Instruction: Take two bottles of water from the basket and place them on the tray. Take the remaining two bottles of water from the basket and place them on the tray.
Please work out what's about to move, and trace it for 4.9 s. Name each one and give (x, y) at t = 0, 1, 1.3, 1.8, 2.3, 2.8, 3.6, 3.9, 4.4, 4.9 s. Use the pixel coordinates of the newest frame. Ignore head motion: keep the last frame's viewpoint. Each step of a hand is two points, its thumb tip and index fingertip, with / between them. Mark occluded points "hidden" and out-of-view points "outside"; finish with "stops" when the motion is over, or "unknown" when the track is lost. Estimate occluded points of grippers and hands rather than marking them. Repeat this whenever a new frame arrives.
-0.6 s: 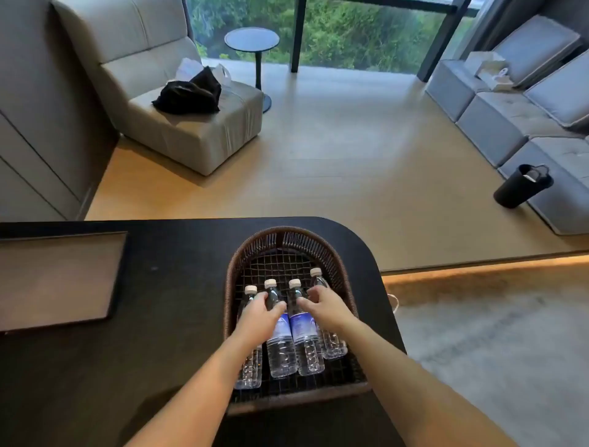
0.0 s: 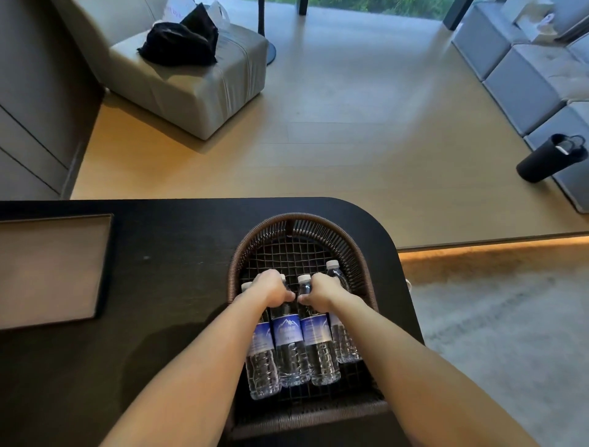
clear water bottle with blue label: (288, 334) (293, 346) (260, 382) outside outside outside outside outside stops
clear water bottle with blue label: (316, 333) (332, 352) (320, 400) outside outside outside outside outside stops
left hand: (298, 296)/(280, 292) (306, 349)/(298, 312) (271, 407)/(254, 347) outside outside outside outside outside outside outside/(95, 427)
right hand: (298, 295)/(308, 289) (325, 355)/(335, 326) (306, 424)/(339, 365) outside outside outside outside outside outside/(8, 266) outside/(198, 414)

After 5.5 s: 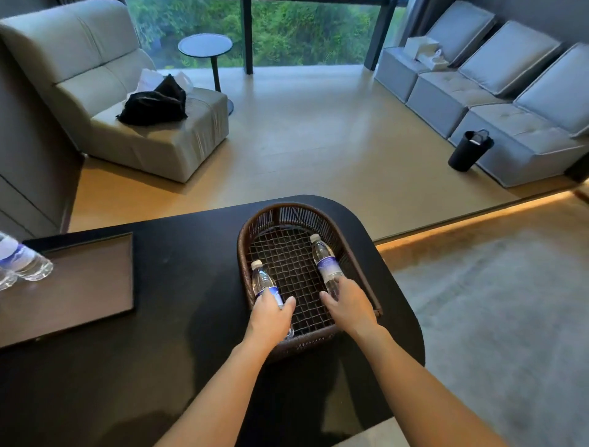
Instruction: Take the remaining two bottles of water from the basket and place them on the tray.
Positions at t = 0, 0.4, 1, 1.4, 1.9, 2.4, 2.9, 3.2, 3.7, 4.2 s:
clear water bottle with blue label: (269, 295) (268, 287) (291, 296) (291, 292) (284, 286) (173, 366) outside outside outside outside
clear water bottle with blue label: (329, 267) (325, 270) (306, 286) (312, 291) (326, 280) (255, 307) (95, 325) (44, 304) (33, 294) (38, 287)
left hand: (292, 297)/(279, 297) (295, 284)/(261, 278) (292, 270)/(277, 279) (298, 269)/(284, 272) (298, 284)/(280, 264) (197, 365)/(163, 339) outside outside outside outside
right hand: (320, 295)/(331, 284) (317, 276)/(332, 267) (293, 267)/(307, 273) (298, 279)/(309, 275) (315, 293)/(326, 261) (235, 348)/(248, 302) (30, 366)/(51, 317) outside outside outside

